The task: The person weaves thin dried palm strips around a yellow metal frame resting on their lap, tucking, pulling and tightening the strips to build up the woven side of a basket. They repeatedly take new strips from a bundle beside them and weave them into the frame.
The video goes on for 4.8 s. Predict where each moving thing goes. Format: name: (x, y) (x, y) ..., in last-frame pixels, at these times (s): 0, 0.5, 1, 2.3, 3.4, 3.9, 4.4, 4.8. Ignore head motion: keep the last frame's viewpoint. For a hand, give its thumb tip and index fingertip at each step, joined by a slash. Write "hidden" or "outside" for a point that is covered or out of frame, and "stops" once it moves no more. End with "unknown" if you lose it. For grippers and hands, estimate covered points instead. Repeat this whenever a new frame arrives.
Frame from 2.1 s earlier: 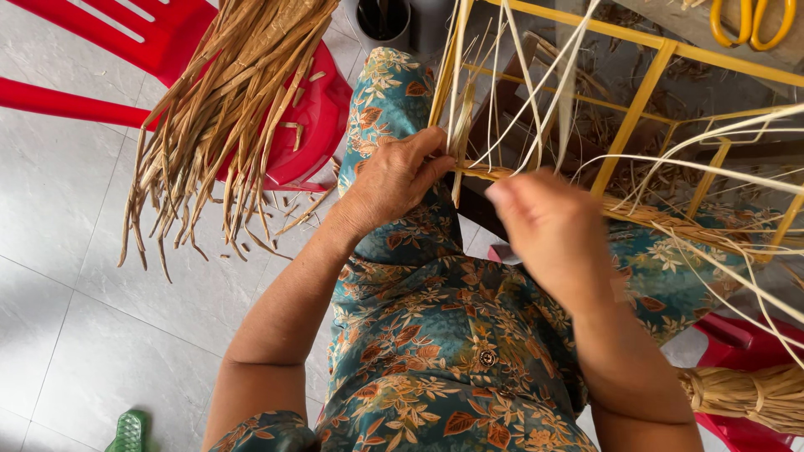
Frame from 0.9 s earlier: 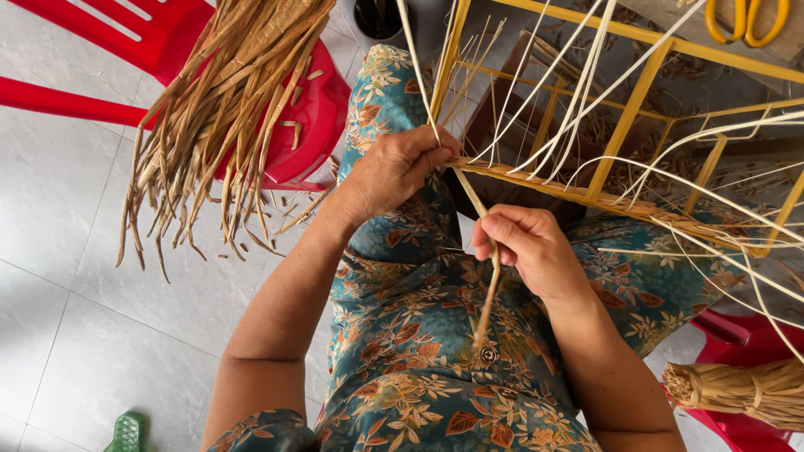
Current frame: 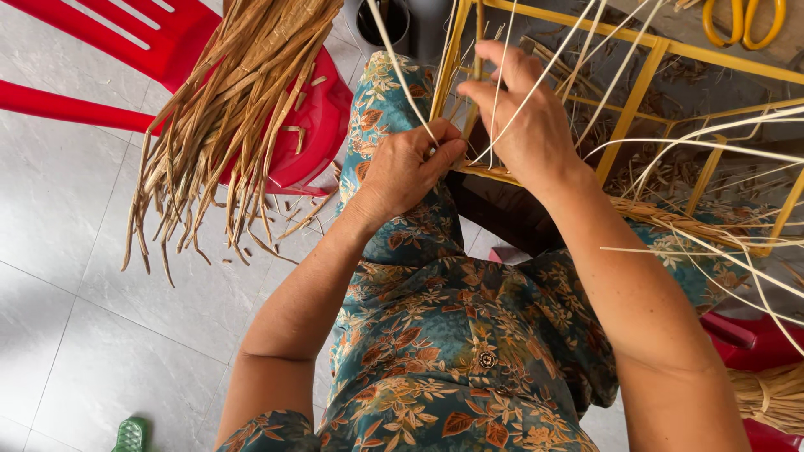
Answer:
flat tan dried palm strip: (477, 82) (477, 126) (472, 123) (500, 267) (478, 140) (439, 177) (493, 74) (499, 101)
left hand: (462, 149)/(456, 142) (456, 178)/(456, 160) (456, 176)/(441, 157) (456, 161)/(447, 154) (455, 168)/(457, 153) (455, 158)/(449, 156) (464, 147)/(460, 152) (460, 166)/(468, 151)
right hand: (484, 98)/(467, 80) (486, 83)/(477, 86) (477, 86)/(467, 92) (529, 310)/(531, 335) (497, 175)/(514, 140) (500, 203)/(488, 201) (576, 87)/(591, 41) (517, 72)/(505, 64)

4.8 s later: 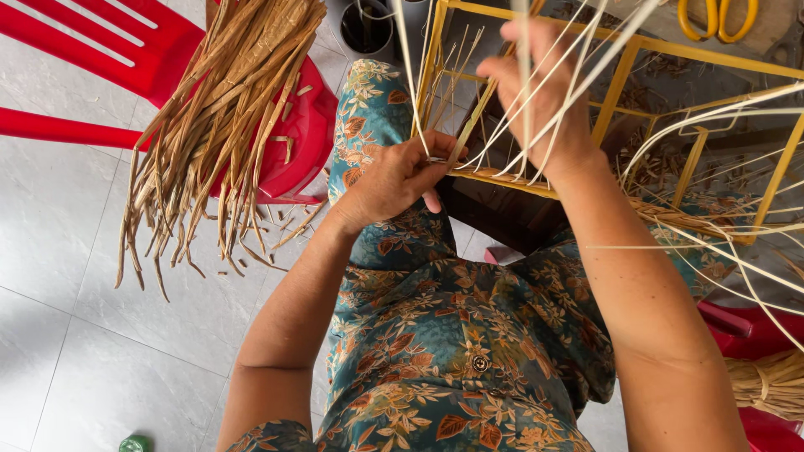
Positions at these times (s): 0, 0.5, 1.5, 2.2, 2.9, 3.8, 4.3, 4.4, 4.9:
flat tan dried palm strip: (481, 103) (468, 137) (464, 151) (480, 251) (463, 252) (477, 83) (466, 137) (472, 136) (467, 146)
left hand: (446, 169)/(453, 154) (453, 183)/(449, 169) (448, 164)/(445, 167) (453, 165)/(445, 165) (439, 160)/(453, 165) (461, 149)/(458, 159) (456, 184)/(453, 167) (456, 183)/(451, 167) (457, 185)/(442, 166)
right hand: (497, 74)/(485, 67) (475, 109)/(467, 119) (616, 165)/(590, 176) (505, 310)/(503, 326) (450, 233)/(440, 250) (487, 146)/(478, 118) (481, 104)/(474, 105) (486, 105)/(475, 109) (473, 120)/(468, 124)

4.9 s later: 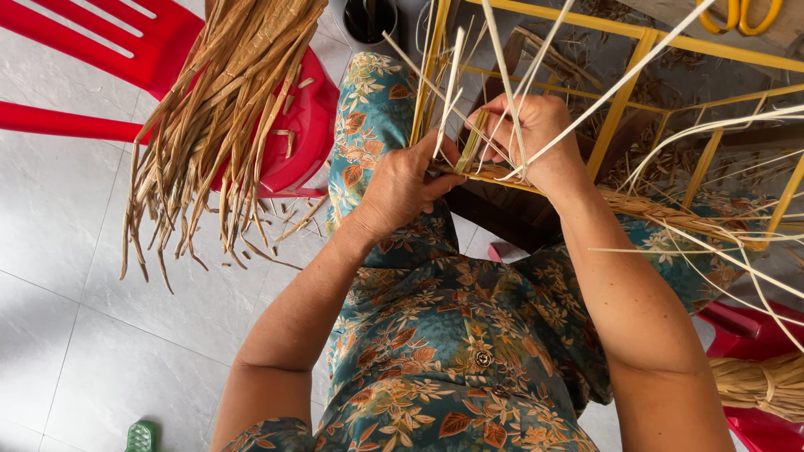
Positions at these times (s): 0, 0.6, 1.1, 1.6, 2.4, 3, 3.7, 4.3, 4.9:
yellow metal basket frame with pale ribs: (618, 108) (615, 109) (611, 111) (612, 109) (613, 109) (588, 121) (595, 114) (610, 104) (611, 104)
flat tan dried palm strip: (472, 142) (474, 154) (467, 161) (464, 236) (483, 136) hidden hidden (495, 140) (493, 143)
left hand: (461, 182)/(446, 162) (462, 168)/(459, 164) (456, 162)/(454, 162) (466, 164)/(457, 162) (465, 170)/(470, 160) (467, 144)/(467, 143) (465, 177)/(458, 131) (476, 181)/(468, 162) (474, 181)/(465, 162)
right hand: (478, 115)/(473, 119) (603, 142)/(600, 136) (460, 183)/(443, 196) (487, 230)/(467, 230) (526, 188)/(510, 192) (483, 122)/(458, 98) (495, 93)/(486, 77) (514, 122)/(508, 111) (512, 119)/(501, 114)

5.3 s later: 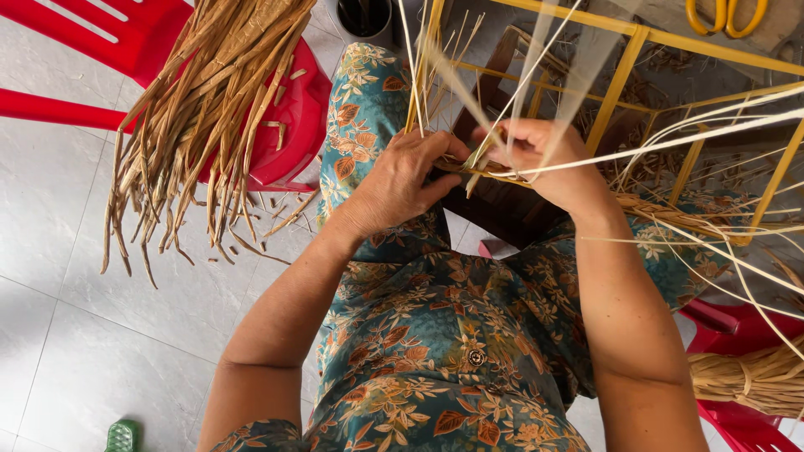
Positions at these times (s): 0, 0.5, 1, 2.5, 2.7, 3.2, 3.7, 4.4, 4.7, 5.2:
flat tan dried palm strip: (481, 154) (482, 157) (481, 219) (498, 107) (488, 135) (486, 140) (478, 156) (486, 157) (481, 163) (476, 218)
left hand: (457, 180)/(458, 162) (462, 164)/(457, 158) (467, 161)/(459, 158) (481, 156)/(469, 152) (469, 181)/(464, 161) (467, 179)/(462, 165) (467, 179)/(466, 159) (474, 167)/(465, 167) stops
right hand: (489, 149)/(484, 128) (485, 197)/(468, 193) (497, 254)/(488, 246) (503, 105)/(500, 93) (506, 114)/(498, 107) (497, 124)/(486, 121) (479, 146)/(477, 139) (501, 225)/(489, 213) (474, 192)/(457, 197) (476, 222)/(463, 237)

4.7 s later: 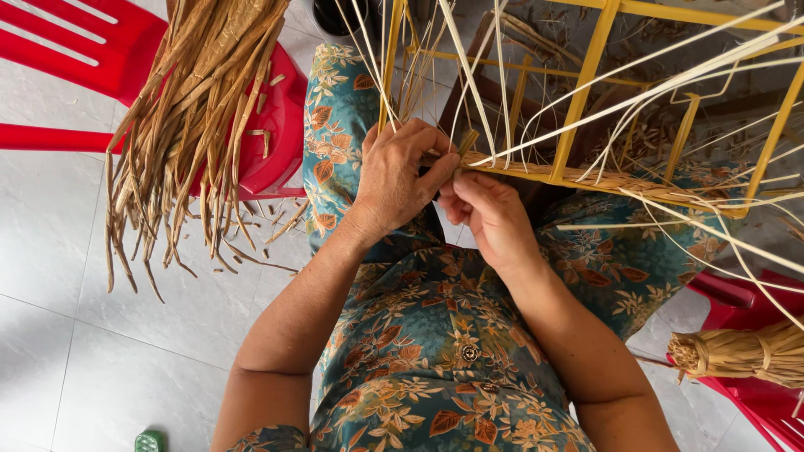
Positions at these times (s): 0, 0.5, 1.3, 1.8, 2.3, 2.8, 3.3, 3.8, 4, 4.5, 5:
flat tan dried palm strip: (465, 153) (464, 211) (483, 103) (483, 93) (480, 132) (483, 127) (480, 145) (480, 147) (474, 156) (478, 181) (489, 200)
left hand: (455, 157)/(443, 154) (455, 158)/(446, 156) (465, 159)/(457, 156) (466, 150)/(457, 152) (471, 180)/(463, 156) (480, 168)/(464, 159) (474, 173)/(463, 155) (469, 175)/(460, 157) (460, 174)/(457, 157) (464, 159)/(458, 156) (469, 157)/(463, 156)
right hand: (459, 184)/(444, 190) (464, 215)/(452, 231) (537, 138)/(523, 124) (509, 160)/(487, 163) (495, 102)/(495, 98) (488, 112)/(483, 96) (490, 135)/(479, 131) (486, 148)/(481, 136) (478, 160)/(480, 149) (562, 166)/(548, 176) (500, 220)/(491, 240)

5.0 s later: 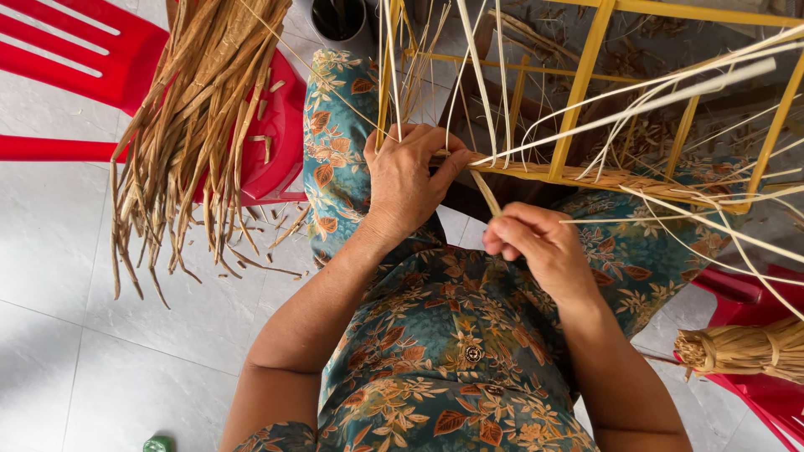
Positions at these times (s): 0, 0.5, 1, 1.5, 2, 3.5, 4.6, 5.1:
flat tan dried palm strip: (489, 200) (470, 192) (485, 155) (479, 141) (478, 154) (501, 189) (496, 161) (494, 161)
left hand: (468, 157)/(461, 156) (467, 179)/(465, 160) (474, 161)/(456, 157) (472, 164)/(463, 158) (475, 174)/(469, 151) (474, 177)/(473, 159) (487, 177)/(480, 157) (487, 175)/(475, 150)
right hand: (501, 220)/(492, 240) (471, 217)/(463, 234) (531, 159)/(504, 146) (495, 125)/(484, 122) (482, 135)/(476, 128) (526, 202)/(517, 216) (508, 147)/(502, 140) (498, 156)/(498, 143)

